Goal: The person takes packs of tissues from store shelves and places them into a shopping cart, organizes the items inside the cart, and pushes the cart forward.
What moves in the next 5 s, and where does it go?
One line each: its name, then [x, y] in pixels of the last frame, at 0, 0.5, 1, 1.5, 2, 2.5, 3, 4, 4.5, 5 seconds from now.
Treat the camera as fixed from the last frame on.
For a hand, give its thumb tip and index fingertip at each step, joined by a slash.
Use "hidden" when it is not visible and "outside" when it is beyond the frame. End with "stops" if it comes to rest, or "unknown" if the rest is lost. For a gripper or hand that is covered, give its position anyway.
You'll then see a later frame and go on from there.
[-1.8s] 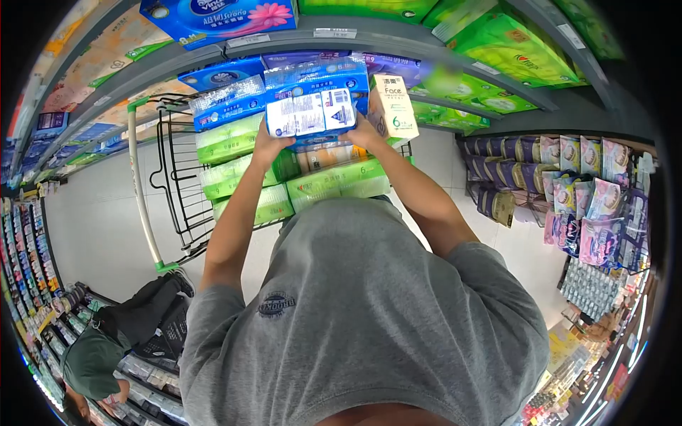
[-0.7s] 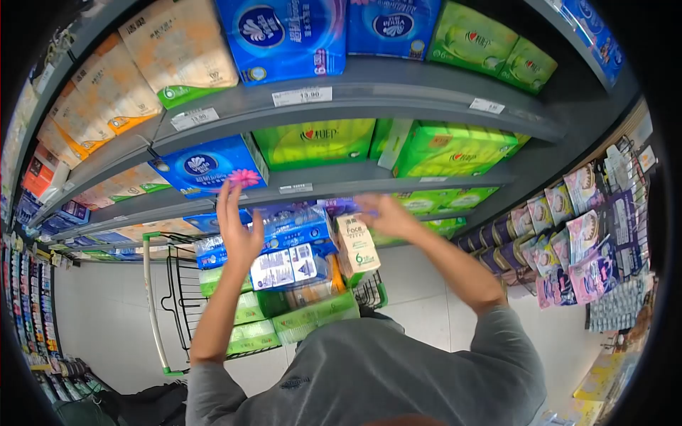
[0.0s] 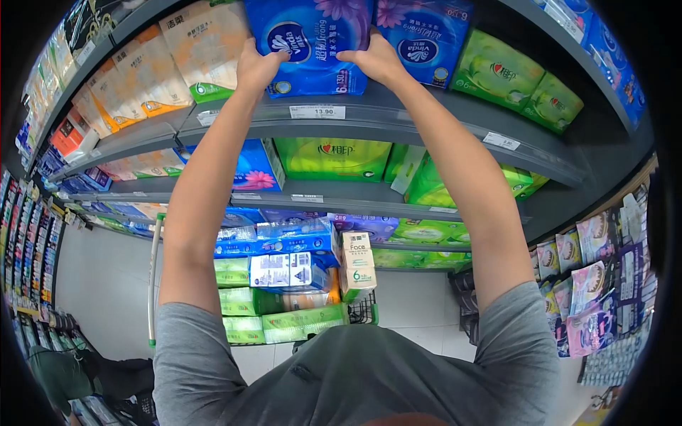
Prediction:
blue Vinda tissue pack with purple flower: [311, 43] [333, 65] [318, 163] [305, 264] [266, 278] [266, 322] [272, 303] [268, 311] [272, 309] [232, 290]
left hand: [285, 55]/[263, 42] [277, 80]/[270, 57] unknown
right hand: [340, 56]/[367, 31] [346, 80]/[343, 52] unknown

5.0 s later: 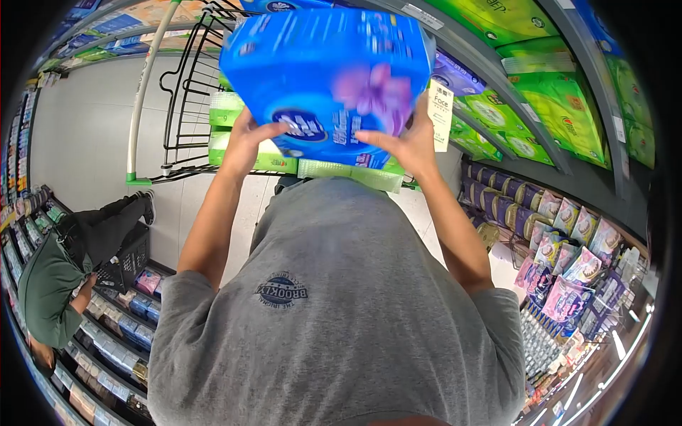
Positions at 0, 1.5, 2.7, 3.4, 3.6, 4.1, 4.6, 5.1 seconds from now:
blue Vinda tissue pack with purple flower: [328, 85] [242, 52] stops
left hand: [284, 124]/[279, 102] [273, 73]/[267, 57] unknown
right hand: [362, 135]/[390, 94] [385, 117]/[406, 96] [394, 132]/[417, 110] [389, 142]/[407, 126] [383, 145]/[398, 131] [354, 162]/[364, 150] [338, 168]/[346, 145] [343, 166]/[358, 149]

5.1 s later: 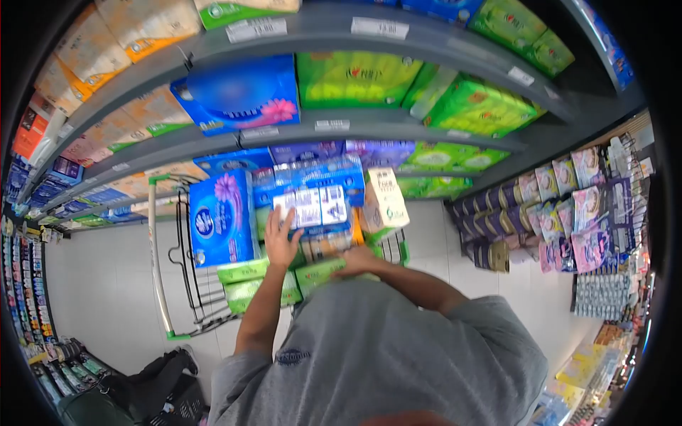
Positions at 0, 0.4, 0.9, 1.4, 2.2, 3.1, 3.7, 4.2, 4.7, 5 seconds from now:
blue tissue pack with white label: [311, 210] [311, 210] [312, 214] [320, 227] [328, 222] [338, 215] [332, 211] stops
left hand: [300, 231]/[294, 211] [298, 232]/[295, 212] [296, 238]/[297, 216] [307, 261]/[306, 241] [315, 257]/[295, 219] [309, 237]/[308, 203] [308, 231]/[304, 198] [309, 233]/[309, 200] [308, 233]/[306, 200] [308, 233]/[303, 200]
right hand: [333, 278]/[341, 258] [342, 270]/[354, 250] [344, 245]/[349, 225] [315, 243]/[297, 210] [352, 239]/[350, 194] [369, 227]/[370, 193] [357, 223]/[365, 193] stops

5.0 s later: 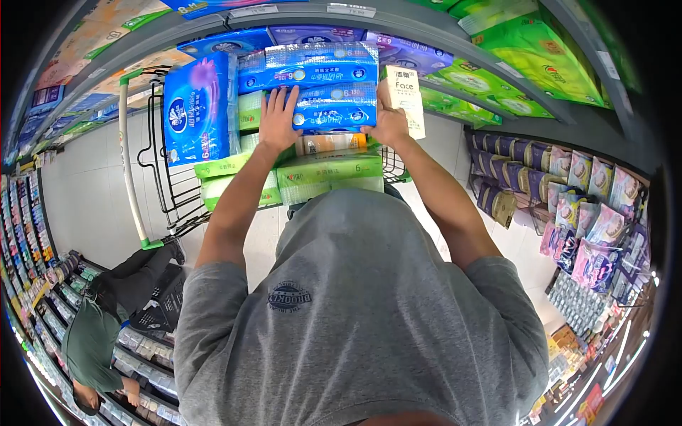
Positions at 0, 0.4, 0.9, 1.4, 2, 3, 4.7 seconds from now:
blue tissue pack with white label: [335, 109] [318, 107] stops
left hand: [299, 129]/[298, 91] [295, 165]/[294, 161] [305, 160]/[288, 126] [306, 160]/[286, 126] [308, 159]/[287, 127] [256, 60]/[262, 35] unknown
right hand: [362, 130]/[378, 100] [361, 151]/[365, 134] [347, 154]/[356, 123] [344, 156]/[352, 124] [346, 155]/[353, 124] [347, 55]/[343, 24] unknown

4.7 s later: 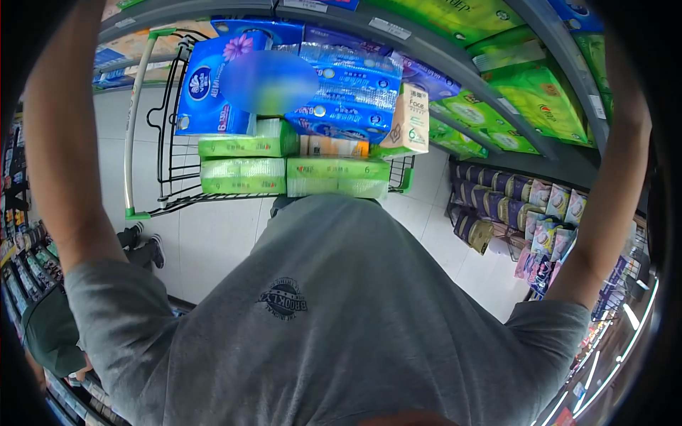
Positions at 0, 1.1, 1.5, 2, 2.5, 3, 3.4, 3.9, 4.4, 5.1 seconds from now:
cream and green tissue pack: hidden [316, 130] [346, 151] [341, 142] [337, 144] [327, 150] [331, 152] [334, 148] [335, 100] [303, 86]

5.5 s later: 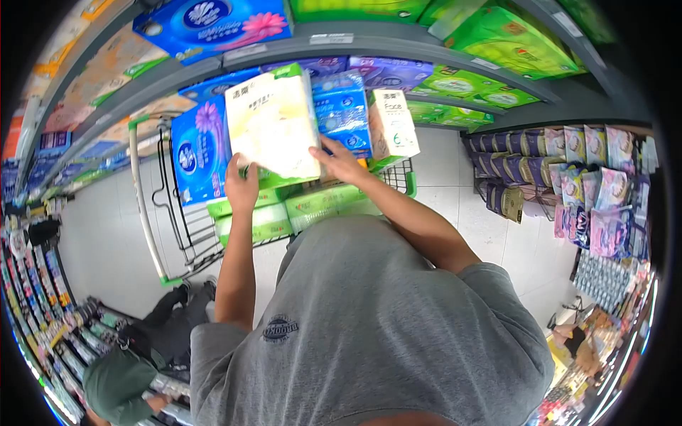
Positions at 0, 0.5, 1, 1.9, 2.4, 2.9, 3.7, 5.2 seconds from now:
wire shopping cart with green trim: [272, 186] [270, 186] [272, 180] [269, 177] [267, 179] [257, 194] [213, 224] [130, 208]
left hand: [253, 164]/[237, 155] [188, 214]/[187, 210] [159, 241]/[156, 249] [161, 250]/[156, 254] [163, 253]/[153, 256] [156, 258]/[146, 259] [140, 269]/[125, 268] [79, 228]/[76, 229]
right hand: [312, 151]/[319, 134] [395, 164]/[396, 159] [409, 194]/[413, 195] [414, 190]/[415, 193] [405, 196]/[415, 188] [387, 206]/[409, 197] [339, 225]/[374, 213] [222, 206]/[259, 189]

